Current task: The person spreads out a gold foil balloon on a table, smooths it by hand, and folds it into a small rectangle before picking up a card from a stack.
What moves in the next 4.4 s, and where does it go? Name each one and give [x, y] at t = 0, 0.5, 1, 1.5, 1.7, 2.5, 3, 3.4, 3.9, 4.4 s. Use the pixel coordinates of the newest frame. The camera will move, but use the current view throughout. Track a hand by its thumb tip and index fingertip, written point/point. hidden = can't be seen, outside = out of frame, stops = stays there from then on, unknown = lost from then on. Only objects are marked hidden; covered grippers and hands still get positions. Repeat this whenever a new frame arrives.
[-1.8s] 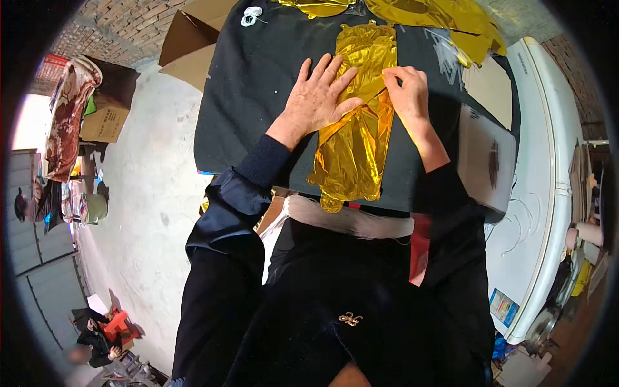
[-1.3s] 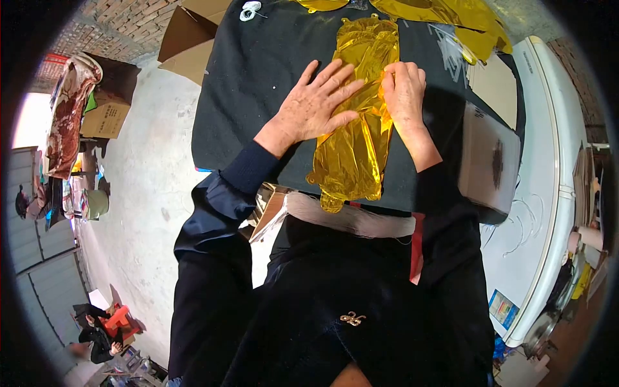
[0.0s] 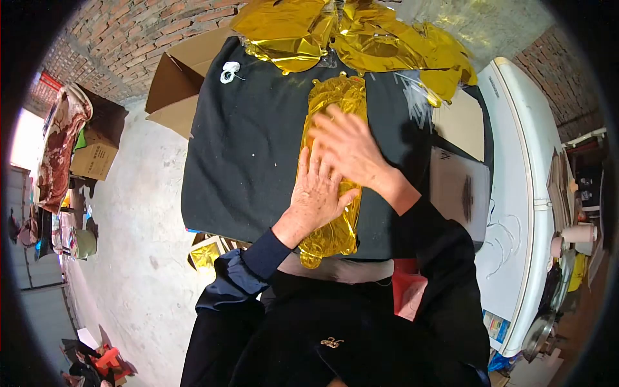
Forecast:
gold foil balloon: [334, 169] [332, 166] [333, 165] [337, 180] [343, 180] [348, 198] [345, 197] [344, 197] [343, 193] [336, 186]
left hand: [357, 192]/[342, 158] [357, 191]/[345, 151] [356, 195]/[348, 155] [327, 209]/[351, 178] [318, 205]/[349, 179] [359, 194]/[367, 164] [360, 195]/[367, 164] [358, 195]/[368, 166] [360, 196]/[357, 168] [360, 195]/[362, 167]
right hand: [325, 152]/[315, 130] [329, 107]/[317, 86] [330, 120]/[319, 111] [362, 147]/[362, 135] [368, 160]/[368, 149] [376, 198]/[384, 198] [377, 190]/[385, 194] [378, 196]/[390, 197] [351, 156]/[345, 140] [343, 149]/[332, 130]

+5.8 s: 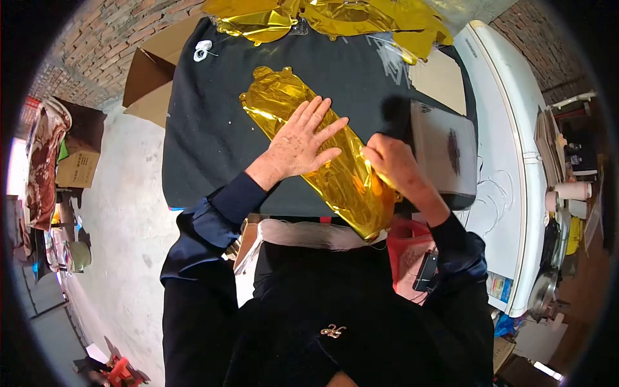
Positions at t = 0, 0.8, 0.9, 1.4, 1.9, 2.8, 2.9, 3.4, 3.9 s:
gold foil balloon: [324, 155] [309, 164] [311, 163] [307, 123] [299, 128] [293, 132] stops
left hand: [340, 150]/[347, 118] [323, 169]/[347, 146] [324, 170]/[348, 146] [307, 121]/[331, 128] [268, 163]/[277, 140] [281, 182]/[275, 189] stops
right hand: [365, 149]/[373, 151] [340, 205]/[320, 191] [336, 208]/[318, 194] [324, 144]/[316, 143] [317, 148]/[312, 144] [310, 157]/[316, 156] [311, 157]/[317, 155] [328, 153]/[326, 152] [340, 173]/[344, 159]

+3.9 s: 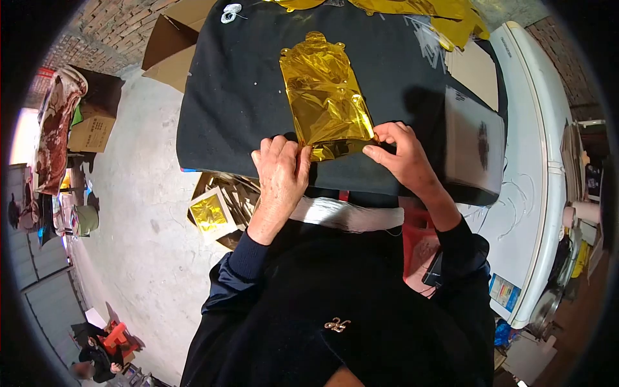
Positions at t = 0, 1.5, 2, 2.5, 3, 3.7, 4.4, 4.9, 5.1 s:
gold foil balloon: [326, 100] [335, 73] [335, 78] [327, 86] [331, 86] [328, 87] [333, 90] [337, 84] [341, 86]
left hand: [306, 149]/[300, 152] [307, 109]/[299, 109] [305, 122]/[299, 122] [312, 148]/[298, 134] [310, 148]/[296, 140] [308, 135]/[297, 138] [307, 138]/[300, 138] [307, 134]/[298, 132] [309, 132]/[299, 129]
right hand: [370, 147]/[374, 133] [370, 112]/[374, 112] [371, 124]/[377, 123] [369, 128]/[374, 125] [366, 127]/[373, 127] [365, 128]/[371, 128] [366, 131]/[372, 131] [368, 129]/[375, 129] [369, 134]/[376, 135]

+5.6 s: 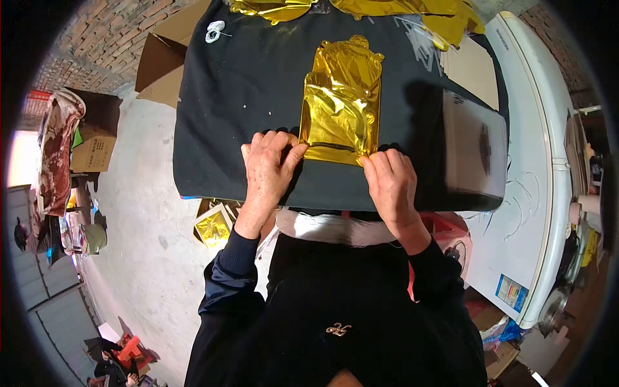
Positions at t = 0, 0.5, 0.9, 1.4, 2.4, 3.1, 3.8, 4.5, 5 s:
left hand: [304, 149]/[295, 146] [307, 148]/[296, 151] [306, 143]/[294, 144] [299, 143]/[292, 143] [353, 149]/[347, 107] [352, 146]/[351, 110] stops
right hand: [362, 161]/[373, 167] [365, 159]/[376, 167] [367, 161]/[376, 167] [367, 157]/[376, 164] [365, 155]/[376, 162] [378, 157]/[385, 157] [450, 76]/[452, 76] [587, 158]/[591, 170] [586, 147]/[590, 161]

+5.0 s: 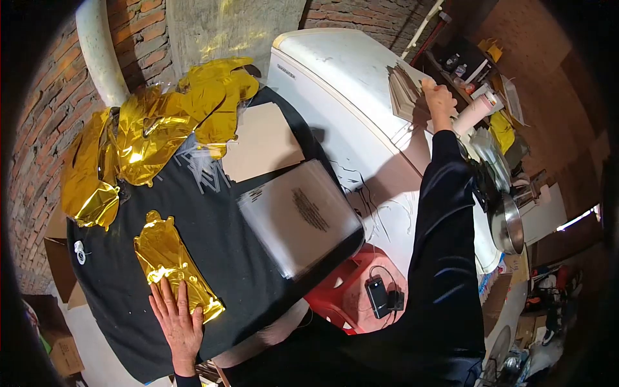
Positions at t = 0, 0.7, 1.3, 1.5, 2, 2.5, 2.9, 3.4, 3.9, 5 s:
small tan piece of food: [427, 84] [347, 134] hidden hidden hidden hidden hidden hidden outside [436, 86]
right hand: [422, 85]/[437, 89] [367, 152]/[353, 127] unknown

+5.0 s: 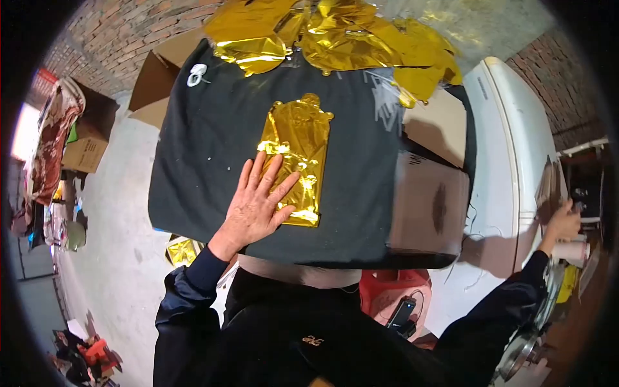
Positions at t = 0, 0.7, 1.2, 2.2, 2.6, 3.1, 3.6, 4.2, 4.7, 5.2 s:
gold foil balloon: [293, 163] [293, 163] [293, 163] [297, 167] [302, 174] [311, 180] [289, 201] [294, 204] stops
right hand: [570, 198]/[575, 207] [455, 98]/[461, 98] [430, 130]/[448, 118] [274, 140]/[272, 132] [276, 149]/[287, 140] [301, 149]/[314, 152] [310, 183]/[309, 194] [317, 183]/[316, 199] [315, 184]/[323, 194] [329, 212]/[337, 209]

